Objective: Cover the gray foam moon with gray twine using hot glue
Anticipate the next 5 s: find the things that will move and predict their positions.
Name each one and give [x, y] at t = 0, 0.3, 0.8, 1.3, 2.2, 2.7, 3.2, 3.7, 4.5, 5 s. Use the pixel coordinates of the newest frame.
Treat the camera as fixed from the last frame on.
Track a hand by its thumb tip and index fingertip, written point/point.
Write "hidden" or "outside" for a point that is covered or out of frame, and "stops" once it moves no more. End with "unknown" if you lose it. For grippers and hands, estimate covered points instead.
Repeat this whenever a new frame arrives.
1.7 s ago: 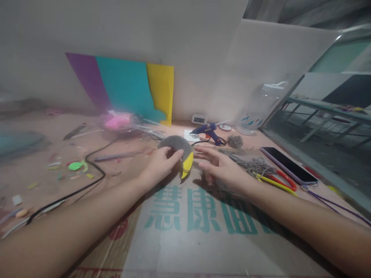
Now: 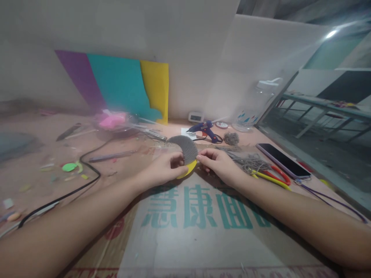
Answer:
gray twine strand: [198, 160] [198, 160] [198, 160] [199, 160] [202, 158] [201, 157] [199, 163] [204, 168] [197, 162] [196, 161]
left hand: [189, 167]/[183, 169] [188, 168]/[188, 169] [189, 160]/[185, 167] [188, 160]/[184, 166] [185, 155]/[175, 164] [185, 156]/[179, 164] [186, 158]/[182, 164] [185, 159]/[178, 166] [185, 159]/[184, 164] [186, 162]/[184, 168]
right hand: [195, 156]/[197, 161] [195, 157]/[196, 160] [196, 156]/[196, 161] [200, 152]/[194, 152] [210, 150]/[210, 142] [207, 151]/[205, 146] [195, 158]/[191, 153] [258, 252]/[235, 213] [198, 151]/[193, 147] [193, 157]/[196, 164]

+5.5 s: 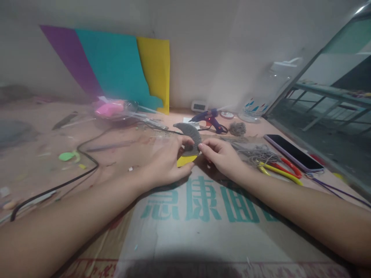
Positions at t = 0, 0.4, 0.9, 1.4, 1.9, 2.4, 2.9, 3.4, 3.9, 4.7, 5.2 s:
left hand: [192, 163]/[191, 146] [190, 145]/[180, 157] [186, 142]/[177, 151] [187, 144]/[178, 155] [184, 141]/[176, 152] [186, 143]/[177, 153] stops
right hand: [197, 145]/[201, 153] [198, 145]/[201, 153] [197, 149]/[196, 144] [197, 148]/[196, 151] [205, 152]/[196, 154] [204, 149]/[195, 151] [202, 144]/[197, 142] [199, 149]/[198, 154] [206, 139]/[199, 140] [207, 144]/[202, 136] [210, 146]/[207, 141]

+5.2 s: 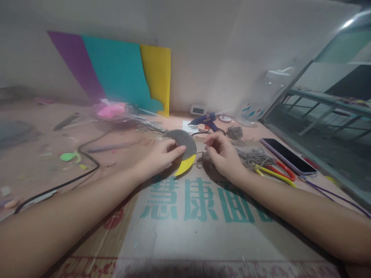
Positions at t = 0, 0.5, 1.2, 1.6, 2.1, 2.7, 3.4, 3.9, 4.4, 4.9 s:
gray and yellow foam crescent moon: [189, 144] [189, 145] [192, 144] [190, 144] [189, 143] [185, 145] [183, 139] [187, 144] [190, 143] [185, 141]
gray twine strand: [202, 154] [201, 155] [200, 160] [201, 156] [200, 154] [197, 156] [197, 164] stops
left hand: [186, 147]/[177, 157] [186, 147]/[177, 157] [189, 150]/[180, 161] [189, 154]/[185, 160] [188, 152]/[185, 157] [191, 153]/[185, 156] [184, 143]/[180, 153] [184, 143]/[179, 156] [188, 149]/[179, 160] [182, 143]/[179, 153]
right hand: [209, 148]/[205, 144] [206, 146]/[204, 139] [196, 153]/[199, 158] [202, 144]/[197, 151] [200, 148]/[197, 155] [199, 154]/[200, 155] [204, 150]/[199, 144] [203, 142]/[199, 141] [193, 151]/[191, 148] [221, 123]/[219, 130]

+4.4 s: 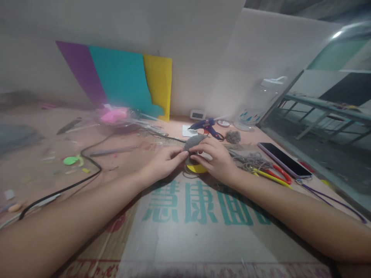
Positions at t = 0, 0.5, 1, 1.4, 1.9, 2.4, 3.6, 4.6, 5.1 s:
gray and yellow foam crescent moon: [191, 148] [185, 145] [183, 144] [183, 143] [184, 145] [184, 145] [178, 139] stops
blue hot glue gun: [206, 126] [206, 126] [206, 126] [206, 126] [207, 127] [218, 123] [212, 158] stops
left hand: [188, 153]/[179, 164] [183, 147]/[180, 157] [182, 145]/[181, 154] [182, 144]/[181, 153] [183, 145]/[180, 155] [184, 146]/[178, 152] [179, 143]/[173, 148] stops
right hand: [193, 155]/[192, 153] [219, 129]/[218, 135] [228, 127]/[230, 136] [221, 139]/[222, 132] [205, 133]/[208, 130] [210, 129]/[207, 131] [206, 162]/[212, 163] stops

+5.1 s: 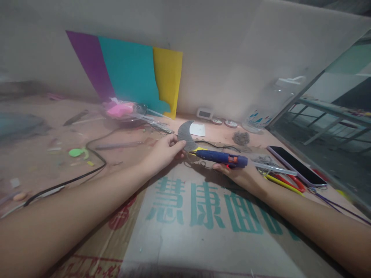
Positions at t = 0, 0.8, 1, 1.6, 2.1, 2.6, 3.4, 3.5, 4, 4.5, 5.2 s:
blue hot glue gun: [223, 159] [227, 157] [228, 155] [229, 153] [228, 152] [265, 120] [214, 125] stops
gray twine strand: [199, 164] [199, 164] [199, 164] [199, 164] [199, 164] [199, 164] [199, 164] [199, 164] [202, 163] [210, 145] [209, 148]
left hand: [187, 142]/[180, 147] [187, 141]/[180, 146] [186, 141]/[179, 147] [185, 141]/[178, 146] [185, 140]/[180, 145] [186, 141]/[181, 146] [186, 142]/[180, 147] [186, 142]/[180, 147] [187, 141]/[182, 144] [186, 142]/[183, 144] [189, 148]/[189, 145]
right hand: [212, 163]/[221, 165] [215, 161]/[222, 162] [216, 160]/[222, 162] [216, 157]/[221, 159] [217, 155]/[220, 154] [253, 122]/[238, 130] [211, 130]/[213, 131] [213, 130]/[215, 131] [203, 158]/[207, 160] [211, 143]/[207, 150] [211, 146]/[210, 150]

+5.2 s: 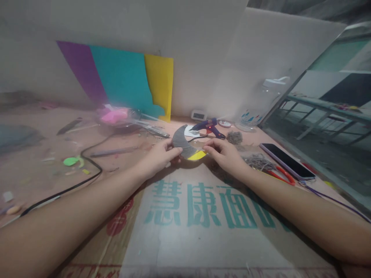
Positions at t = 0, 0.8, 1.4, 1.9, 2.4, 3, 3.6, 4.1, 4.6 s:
gray and yellow foam crescent moon: [182, 144] [184, 148] [189, 143] [188, 144] [188, 144] [184, 150] [185, 152] [181, 146] [187, 147]
gray twine strand: [202, 149] [202, 152] [203, 156] [202, 157] [202, 157] [200, 157] [198, 158] [200, 156] [197, 159]
left hand: [183, 150]/[184, 147] [185, 153]/[184, 153] [185, 157]/[187, 142] [184, 156]/[186, 147] [183, 157]/[185, 148] [184, 144]/[185, 143] [185, 146]/[186, 144] [182, 140]/[181, 141] [187, 146]/[185, 144]
right hand: [205, 147]/[204, 151] [206, 145]/[198, 147] [199, 153]/[203, 159] [199, 155]/[203, 160] [199, 155]/[202, 161] [198, 157]/[199, 163] [198, 159]/[197, 157] [199, 159]/[201, 161] [199, 160]/[201, 164]

